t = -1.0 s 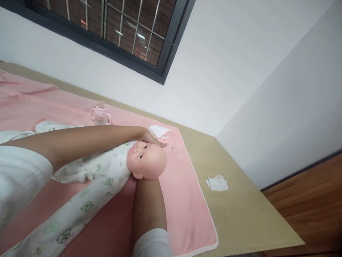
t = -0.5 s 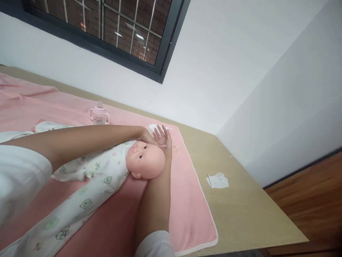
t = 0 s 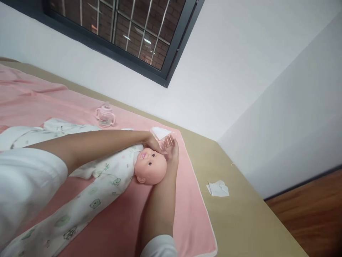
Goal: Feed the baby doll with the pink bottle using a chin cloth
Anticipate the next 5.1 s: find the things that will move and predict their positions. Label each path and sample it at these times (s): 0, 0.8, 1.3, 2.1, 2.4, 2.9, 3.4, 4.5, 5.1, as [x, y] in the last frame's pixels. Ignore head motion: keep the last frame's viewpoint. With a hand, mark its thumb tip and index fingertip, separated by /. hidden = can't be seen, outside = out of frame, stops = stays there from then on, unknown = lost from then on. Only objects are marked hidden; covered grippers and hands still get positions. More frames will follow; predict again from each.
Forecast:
baby doll in white printed pajamas: [102, 161] [81, 142] stops
white wiping cloth: [161, 133] [161, 133] [160, 136] [142, 127] [139, 126] [139, 120] [133, 150] [135, 157] [136, 155]
left hand: [169, 156]/[162, 161] [139, 121]/[138, 124] [135, 119]/[134, 123] [140, 132]/[146, 125] [139, 129]/[135, 130] [140, 116]/[140, 116] [137, 150]/[130, 144] [137, 155]/[133, 151] [135, 150]/[133, 144]
right hand: [174, 138]/[171, 136] [162, 139]/[161, 137] [167, 134]/[169, 134] [144, 118]/[144, 116] [150, 114]/[154, 109] [145, 116]/[154, 105] [171, 133]/[173, 130] [165, 149]/[169, 141] [165, 149]/[169, 141]

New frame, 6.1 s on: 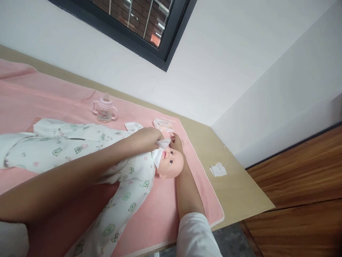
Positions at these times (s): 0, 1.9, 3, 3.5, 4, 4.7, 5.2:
left hand: [154, 145]/[154, 145] [158, 147]/[159, 148] [157, 146]/[155, 144] [155, 153]/[153, 151] [159, 152]/[155, 152] [157, 150]/[154, 150] [156, 148]/[154, 147]

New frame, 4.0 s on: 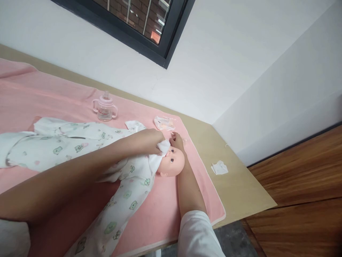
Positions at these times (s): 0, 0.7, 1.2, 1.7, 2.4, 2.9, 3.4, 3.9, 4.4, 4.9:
white wiping cloth: [160, 153] [160, 152] [160, 152] [161, 150] [165, 152] [165, 155] [165, 150] [160, 126] [156, 122] [154, 123]
left hand: [159, 150]/[156, 150] [158, 148]/[154, 148] [157, 147]/[155, 145] [160, 144]/[156, 144] [165, 147]/[160, 146] [163, 151]/[160, 148] [162, 144]/[158, 143] [160, 122]/[153, 128] [156, 120]/[158, 124] [151, 115]/[152, 117]

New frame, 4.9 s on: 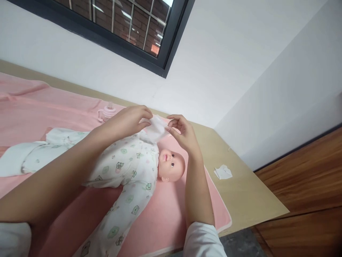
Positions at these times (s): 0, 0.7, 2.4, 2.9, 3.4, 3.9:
white wiping cloth: [154, 129] [182, 138] [165, 128] [165, 128] [165, 128] hidden
pink baby bottle with handles: [107, 114] [107, 114] hidden hidden [116, 104] [156, 130]
clear bottle cap: hidden hidden [184, 146] [184, 146] [184, 138] [185, 118]
left hand: [150, 122]/[152, 123] [99, 98]/[96, 98] unknown
right hand: [166, 126]/[167, 118] [186, 130]/[183, 129] [182, 144]/[190, 140] [181, 146]/[189, 141] unknown

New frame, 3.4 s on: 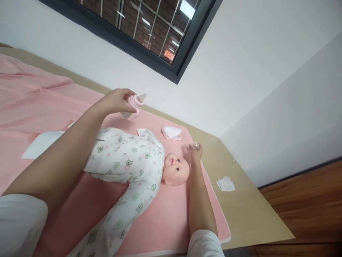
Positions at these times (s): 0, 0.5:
pink baby bottle with handles: [132, 106] [167, 135]
clear bottle cap: [190, 145] [195, 127]
left hand: [137, 110]/[136, 98] [166, 142]/[174, 118]

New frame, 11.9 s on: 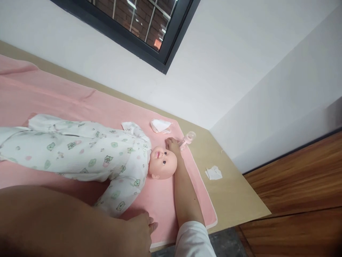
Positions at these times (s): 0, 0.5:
right hand: [167, 143]/[164, 139] [186, 136]/[192, 130]

